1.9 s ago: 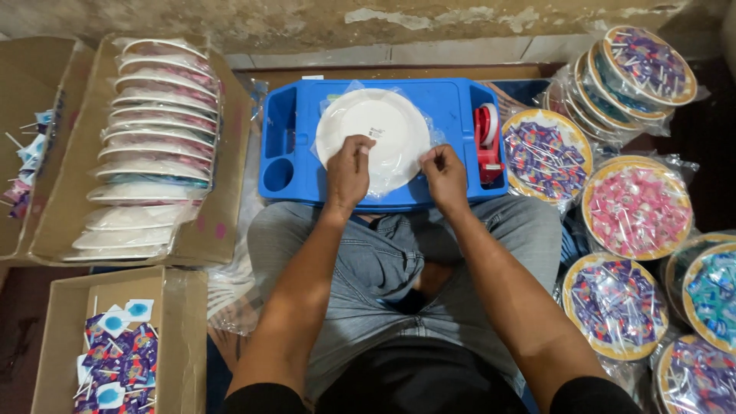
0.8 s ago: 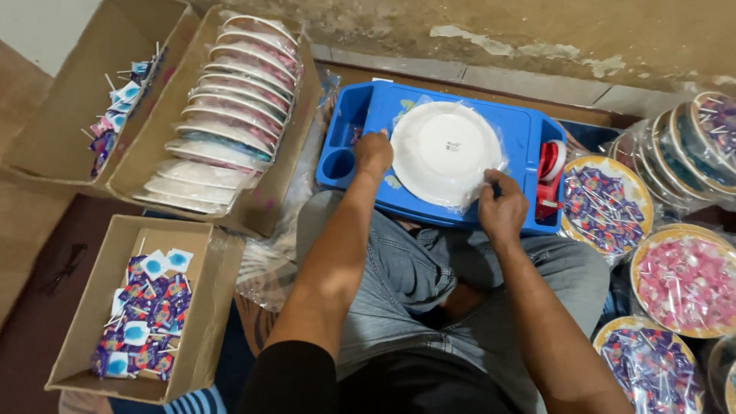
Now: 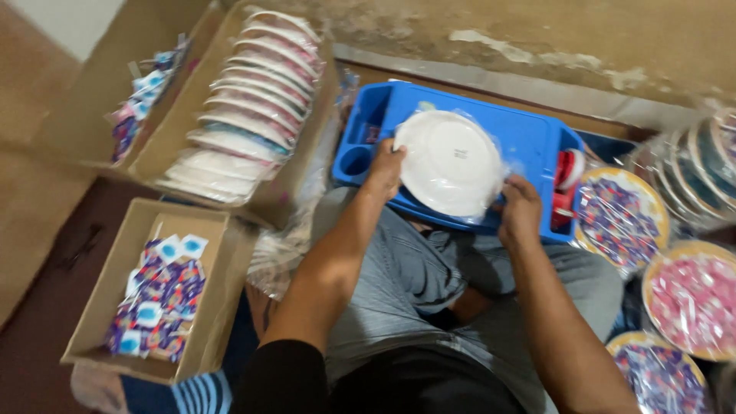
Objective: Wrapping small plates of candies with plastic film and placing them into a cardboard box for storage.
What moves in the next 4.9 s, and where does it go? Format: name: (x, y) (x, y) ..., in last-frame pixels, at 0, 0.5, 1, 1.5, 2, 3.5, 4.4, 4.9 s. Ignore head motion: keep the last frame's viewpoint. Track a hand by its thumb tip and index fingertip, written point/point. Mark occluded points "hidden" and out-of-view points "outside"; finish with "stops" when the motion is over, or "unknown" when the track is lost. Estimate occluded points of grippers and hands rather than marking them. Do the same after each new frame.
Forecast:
film-wrapped white plate of candies: (450, 163) (403, 154) (196, 172) (164, 181) (172, 172) (193, 165) (212, 175) (223, 181)
left hand: (400, 144)/(399, 141) (349, 139)/(347, 136) (125, 171)/(124, 170) (106, 182)/(108, 184) (128, 155)/(138, 159) (159, 126)/(184, 151) (202, 161)/(177, 135) (216, 172)/(189, 141)
right hand: (506, 187)/(512, 175) (460, 170)/(473, 152) (272, 179)/(267, 154) (224, 180)/(221, 165) (212, 191)/(193, 162) (237, 167)/(199, 156) (332, 168)/(316, 152) (463, 186)/(467, 164)

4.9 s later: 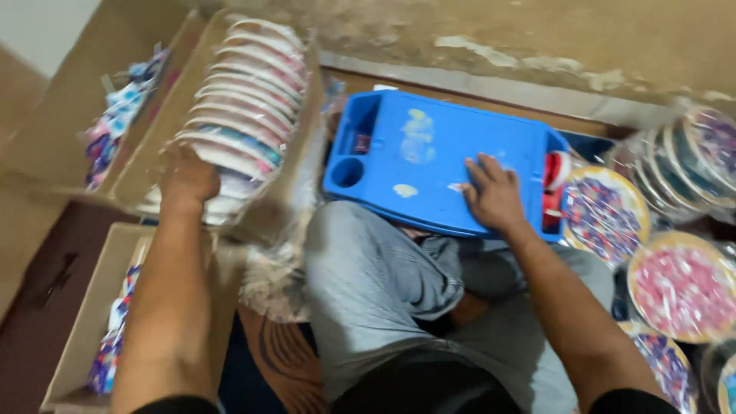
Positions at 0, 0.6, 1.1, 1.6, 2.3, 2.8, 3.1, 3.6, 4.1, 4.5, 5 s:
film-wrapped yellow-rimmed plate of purple lollipops: (604, 216) (604, 216) (604, 216) (604, 216) (620, 212) (650, 208) (595, 176) (440, 158) (454, 152) (468, 132) (459, 166)
left hand: (213, 175)/(185, 145) (452, 191)/(445, 160) (451, 193)/(442, 163) (457, 196)/(447, 167) (626, 233)/(611, 222) (623, 208)/(600, 206) (559, 172)/(550, 149) (395, 173)/(386, 152) (399, 160)/(398, 148) (410, 141)/(415, 133) (408, 155)/(412, 145)
right hand: (464, 187)/(468, 165) (471, 211)/(481, 179) (512, 220)/(518, 189) (665, 257)/(672, 259) (649, 246)/(641, 256) (710, 253)/(716, 256) (661, 223)/(679, 209) (499, 191)/(497, 174) (517, 169)/(516, 170) (544, 146)/(538, 146) (526, 177)/(528, 164)

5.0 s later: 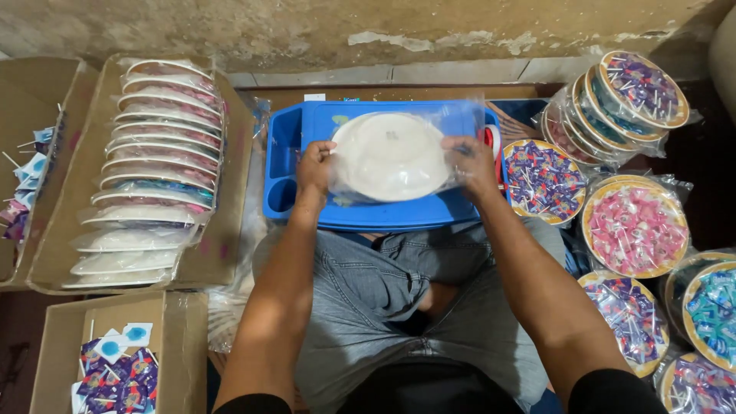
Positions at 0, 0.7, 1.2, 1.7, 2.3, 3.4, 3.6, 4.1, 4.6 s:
film-wrapped yellow-rimmed plate of purple lollipops: (391, 156) (389, 162) (395, 155) (397, 162) (394, 163) (399, 174) stops
left hand: (333, 157)/(334, 147) (356, 173)/(346, 155) (356, 175)/(349, 156) (342, 208)/(352, 194) (345, 234)/(357, 201) (359, 277)/(360, 271) (355, 281)/(353, 277) (349, 270)/(349, 271) (339, 253)/(344, 232)
right hand: (448, 155)/(447, 142) (440, 174)/(433, 153) (423, 188)/(440, 150) (442, 205)/(442, 181) (452, 213)/(442, 192) (479, 242)/(473, 241) (478, 250)/(475, 248) (483, 240)/(476, 240) (481, 240)/(487, 224)

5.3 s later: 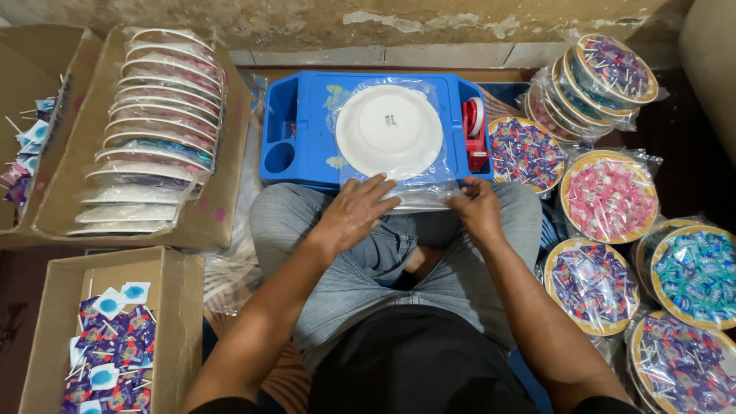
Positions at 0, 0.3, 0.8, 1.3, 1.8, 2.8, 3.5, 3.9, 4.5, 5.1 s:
left hand: (375, 221)/(396, 201) (377, 207)/(383, 206) (381, 208)/(384, 203) (384, 208)/(389, 207) (383, 207)/(387, 208) (344, 214)/(358, 184) (353, 179)/(362, 174) (383, 159)/(377, 154) (390, 209)/(397, 174) (384, 178)/(383, 169)
right hand: (446, 200)/(465, 182) (445, 200)/(451, 195) (433, 172)/(444, 166) (439, 204)/(433, 194) (402, 191)/(404, 176) (410, 199)/(396, 191) (408, 199)/(397, 194) (411, 202)/(404, 201) (411, 201)/(405, 200) (419, 187)/(424, 167)

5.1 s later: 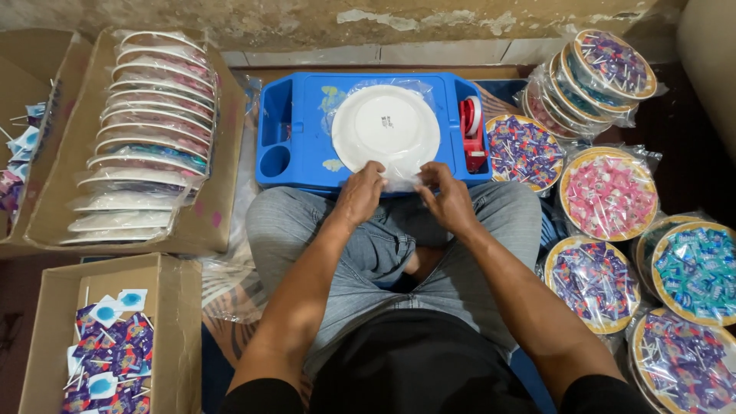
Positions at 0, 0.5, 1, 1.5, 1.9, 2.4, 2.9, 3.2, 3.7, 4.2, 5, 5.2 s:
left hand: (383, 178)/(382, 170) (385, 183)/(380, 167) (387, 192)/(386, 173) (379, 173)/(377, 175) (376, 177)/(383, 169) (380, 179)/(379, 177) (383, 183)/(377, 178) (377, 177)/(375, 179) (393, 191)/(387, 173) (390, 175)/(382, 181) (393, 170)/(382, 175) (389, 170)/(384, 149)
right hand: (418, 188)/(423, 168) (407, 175)/(403, 165) (413, 187)/(408, 170) (407, 172)/(411, 175) (409, 171)/(408, 166) (407, 181)/(410, 174) (411, 169)/(416, 173) (412, 167)/(418, 173) (413, 169)/(417, 175) (405, 190)/(411, 166) (408, 172)/(412, 161) (407, 167)/(416, 156)

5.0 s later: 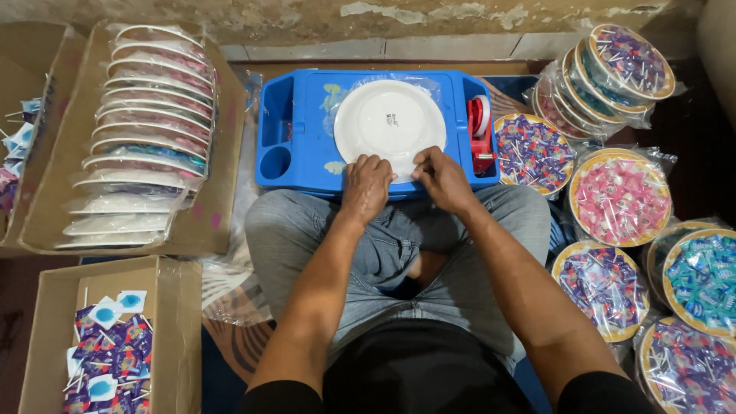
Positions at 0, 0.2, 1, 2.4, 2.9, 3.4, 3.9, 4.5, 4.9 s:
film-wrapped yellow-rimmed plate of purple lollipops: (390, 130) (389, 129) (384, 123) stops
piece of clear tape: hidden hidden hidden hidden (489, 162) (469, 134) (405, 157) stops
left hand: (398, 173)/(386, 177) (394, 173)/(389, 151) (404, 168)/(387, 154) (400, 160)/(387, 151) stops
right hand: (413, 175)/(418, 163) (412, 170)/(422, 158) (414, 162)/(423, 149) (493, 150)/(497, 154) (489, 165)/(491, 169) (471, 135)/(471, 139) (413, 153)/(414, 159) (402, 158)/(420, 143) (406, 156)/(419, 151)

